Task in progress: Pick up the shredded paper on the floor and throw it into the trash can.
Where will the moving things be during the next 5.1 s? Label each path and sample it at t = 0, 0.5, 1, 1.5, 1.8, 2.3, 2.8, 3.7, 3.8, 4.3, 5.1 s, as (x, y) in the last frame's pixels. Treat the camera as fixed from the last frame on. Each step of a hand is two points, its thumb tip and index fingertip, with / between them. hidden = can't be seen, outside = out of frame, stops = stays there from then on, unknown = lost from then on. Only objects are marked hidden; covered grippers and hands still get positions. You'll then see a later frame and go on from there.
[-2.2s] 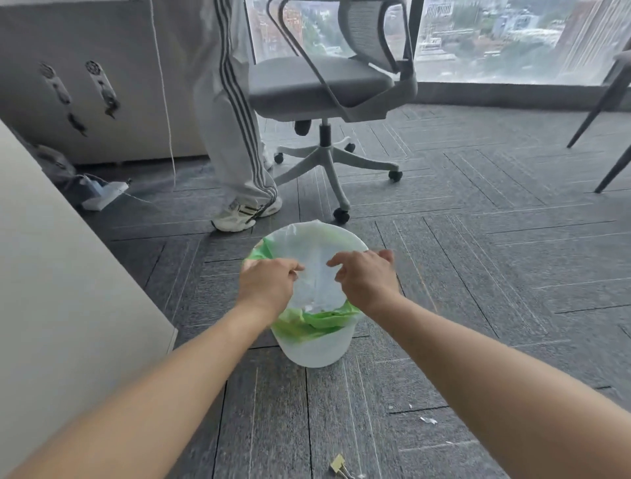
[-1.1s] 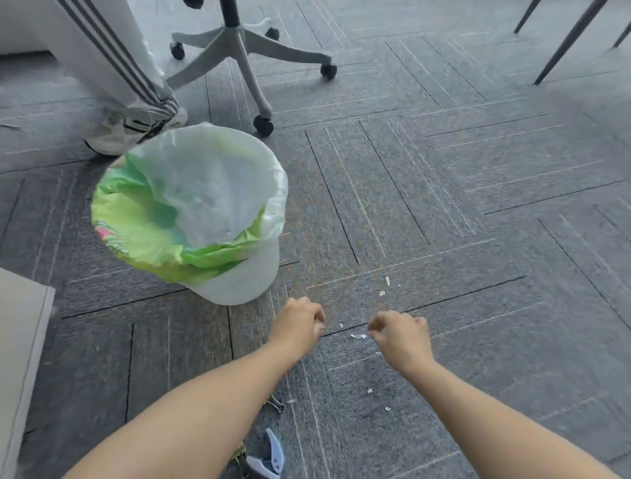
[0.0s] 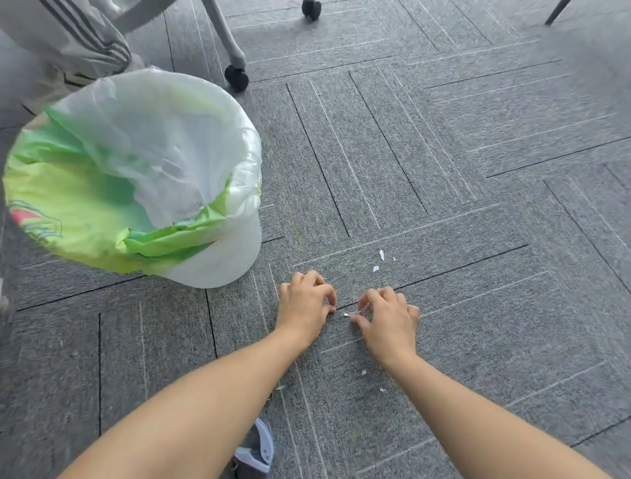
left hand: (338, 303)/(336, 300) (338, 301)/(335, 298) (336, 304)/(337, 297) (159, 156)/(170, 150) (141, 168)/(133, 164) (341, 264)/(350, 256) (307, 304)/(311, 308) (379, 265)/(377, 261) (381, 265)/(377, 263) (387, 291)/(382, 290) (369, 291)/(371, 288)
right hand: (349, 311)/(359, 303) (347, 307)/(359, 310) (350, 303)/(353, 301) (186, 147)/(189, 145) (192, 131)/(201, 131) (374, 224)/(373, 226) (378, 257)/(383, 253) (407, 292)/(410, 297) (406, 294)/(410, 298) (396, 351)/(400, 354) (368, 327)/(374, 325)

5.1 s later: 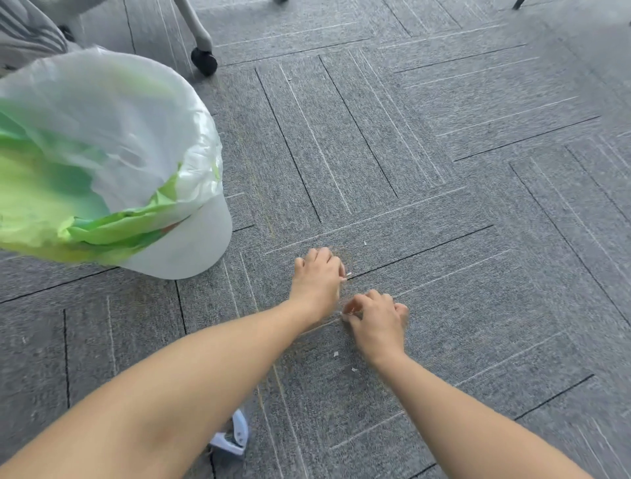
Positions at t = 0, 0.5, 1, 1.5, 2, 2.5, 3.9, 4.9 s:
left hand: (339, 275)/(342, 272) (307, 269)/(306, 268) (68, 140)/(78, 147) (125, 100)/(136, 29) (359, 222)/(360, 223) (358, 273)/(351, 267) (112, 88)/(98, 80) (334, 355)/(338, 351)
right hand: (340, 310)/(345, 308) (333, 289)/(333, 287) (138, 123)/(126, 127) (204, 118)/(188, 92) (380, 202)/(378, 205) (371, 240)/(371, 239) (135, 89)/(143, 94) (372, 357)/(370, 346)

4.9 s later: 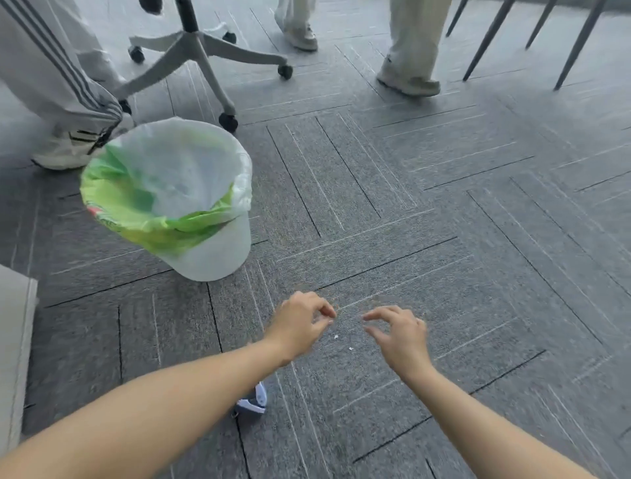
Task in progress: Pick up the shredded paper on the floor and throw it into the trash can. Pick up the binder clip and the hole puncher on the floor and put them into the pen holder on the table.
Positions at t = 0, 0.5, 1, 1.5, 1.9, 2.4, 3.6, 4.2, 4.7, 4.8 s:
left hand: (334, 318)/(337, 316) (338, 341)/(338, 340) (340, 333)/(336, 331) (340, 331)/(337, 328) (339, 324)/(339, 324) (183, 184)/(180, 182) (237, 338)/(241, 336) (237, 342)/(239, 334) (250, 352)/(249, 345) (236, 355)/(236, 355)
right hand: (363, 324)/(361, 316) (352, 348)/(354, 345) (348, 344)/(354, 342) (347, 343)/(352, 341) (345, 330)/(347, 329) (213, 170)/(215, 169) (273, 337)/(274, 338) (268, 349)/(270, 347) (277, 302)/(280, 303) (257, 259)/(262, 259)

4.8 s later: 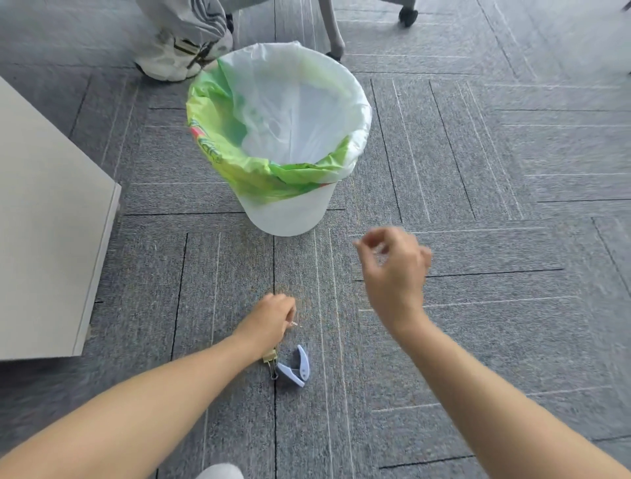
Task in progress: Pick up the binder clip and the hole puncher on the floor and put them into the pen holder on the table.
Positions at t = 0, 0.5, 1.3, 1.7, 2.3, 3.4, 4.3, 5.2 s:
yellow binder clip: (292, 322) (237, 302) hidden hidden (229, 323) hidden hidden hidden
yellow binder clip: (270, 359) (270, 359) (268, 358) (259, 362) (235, 328) hidden hidden hidden
light blue hole puncher: (298, 368) (298, 368) (298, 368) (298, 368) (284, 375) hidden hidden hidden
left hand: (289, 320)/(290, 321) (240, 302)/(244, 292) (268, 368)/(286, 345) (262, 362)/(254, 355) (238, 331)/(256, 297) unknown
right hand: (354, 236)/(358, 237) (309, 115)/(305, 113) (302, 319)/(295, 307) (293, 346)/(295, 327) (276, 371)/(286, 336) unknown

